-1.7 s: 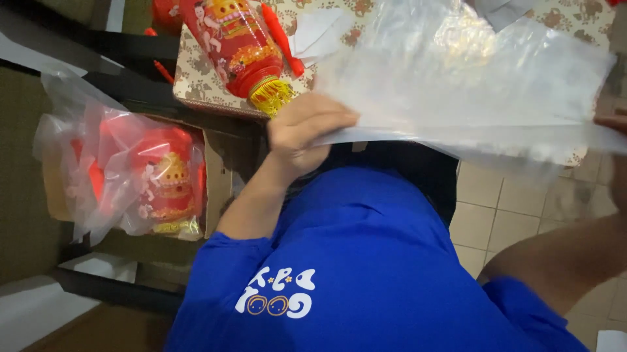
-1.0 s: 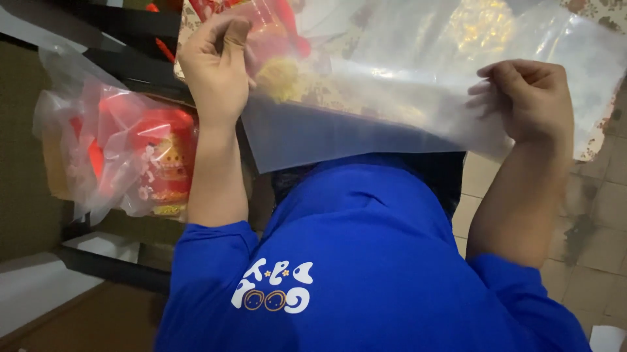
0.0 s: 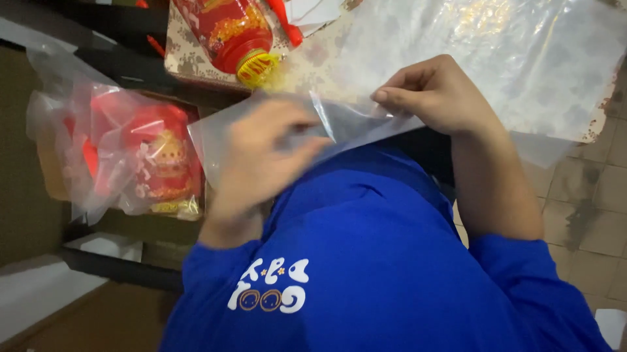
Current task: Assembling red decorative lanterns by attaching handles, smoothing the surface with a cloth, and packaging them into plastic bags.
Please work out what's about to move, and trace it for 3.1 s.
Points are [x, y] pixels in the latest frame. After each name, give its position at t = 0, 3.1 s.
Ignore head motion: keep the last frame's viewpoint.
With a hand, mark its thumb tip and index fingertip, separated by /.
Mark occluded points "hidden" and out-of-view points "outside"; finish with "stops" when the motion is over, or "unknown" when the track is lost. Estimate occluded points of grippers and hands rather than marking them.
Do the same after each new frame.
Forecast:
clear plastic bag: [328, 108] [296, 109]
red lantern with handle and gold tassel: [227, 29] [319, 35]
left hand: [320, 134]/[311, 113] [254, 72]/[251, 97]
right hand: [376, 94]/[378, 100] [395, 28]/outside

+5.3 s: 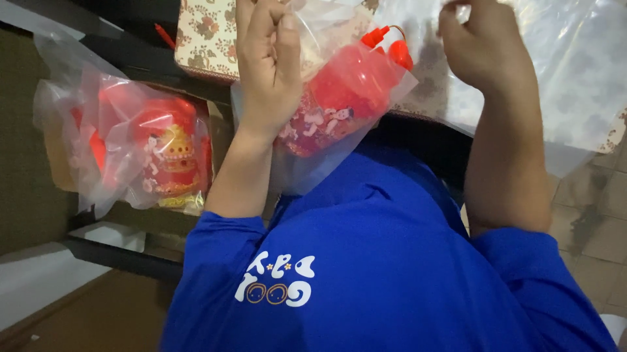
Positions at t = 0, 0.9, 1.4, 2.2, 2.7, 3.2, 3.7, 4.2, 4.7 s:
clear plastic bag: [328, 112] [324, 109] [299, 96] [331, 59] [381, 66] [394, 63] [405, 73] [392, 79] [397, 79]
red lantern with handle and gold tassel: [335, 101] [332, 119] [293, 122] [320, 78] [385, 115] [395, 102] [412, 95] [394, 102] [406, 103]
left hand: [287, 20]/[292, 40] [318, 35]/[325, 48] [209, 15]/[229, 37] [223, 51]/outside [307, 74]/[324, 68] [316, 58]/[320, 39] [306, 94]/[310, 94] [334, 54]/[344, 37] [315, 52]/[330, 51]
right hand: [443, 28]/[439, 42] [354, 31]/[348, 43] [381, 90]/[419, 49] [435, 42]/[410, 18] [503, 23]/[465, 4] [532, 27]/[508, 5] [569, 15]/outside [527, 27]/outside [512, 53]/[467, 38]

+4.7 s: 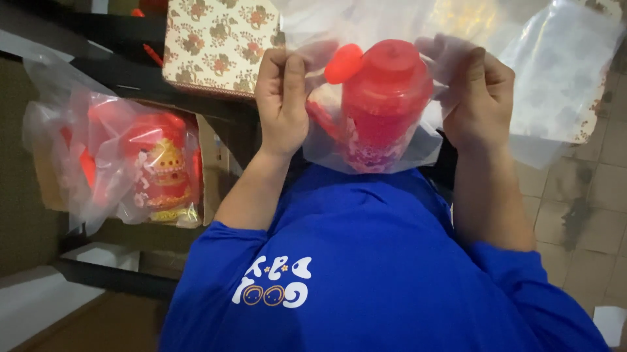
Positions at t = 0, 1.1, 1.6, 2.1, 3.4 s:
clear plastic bag: [374, 83] [374, 93] [374, 99] [378, 103] [376, 126]
red lantern with handle and gold tassel: [384, 106] [381, 117] [381, 119] [381, 119] [371, 128]
left hand: [295, 62]/[309, 61] [315, 57]/[342, 57] [309, 56]/[309, 97] [320, 61]/[331, 78] [332, 151]/[289, 77]
right hand: [477, 54]/[436, 43] [462, 68]/[433, 56] [453, 65]/[448, 99] [502, 48]/[475, 46] [407, 114]/[396, 113]

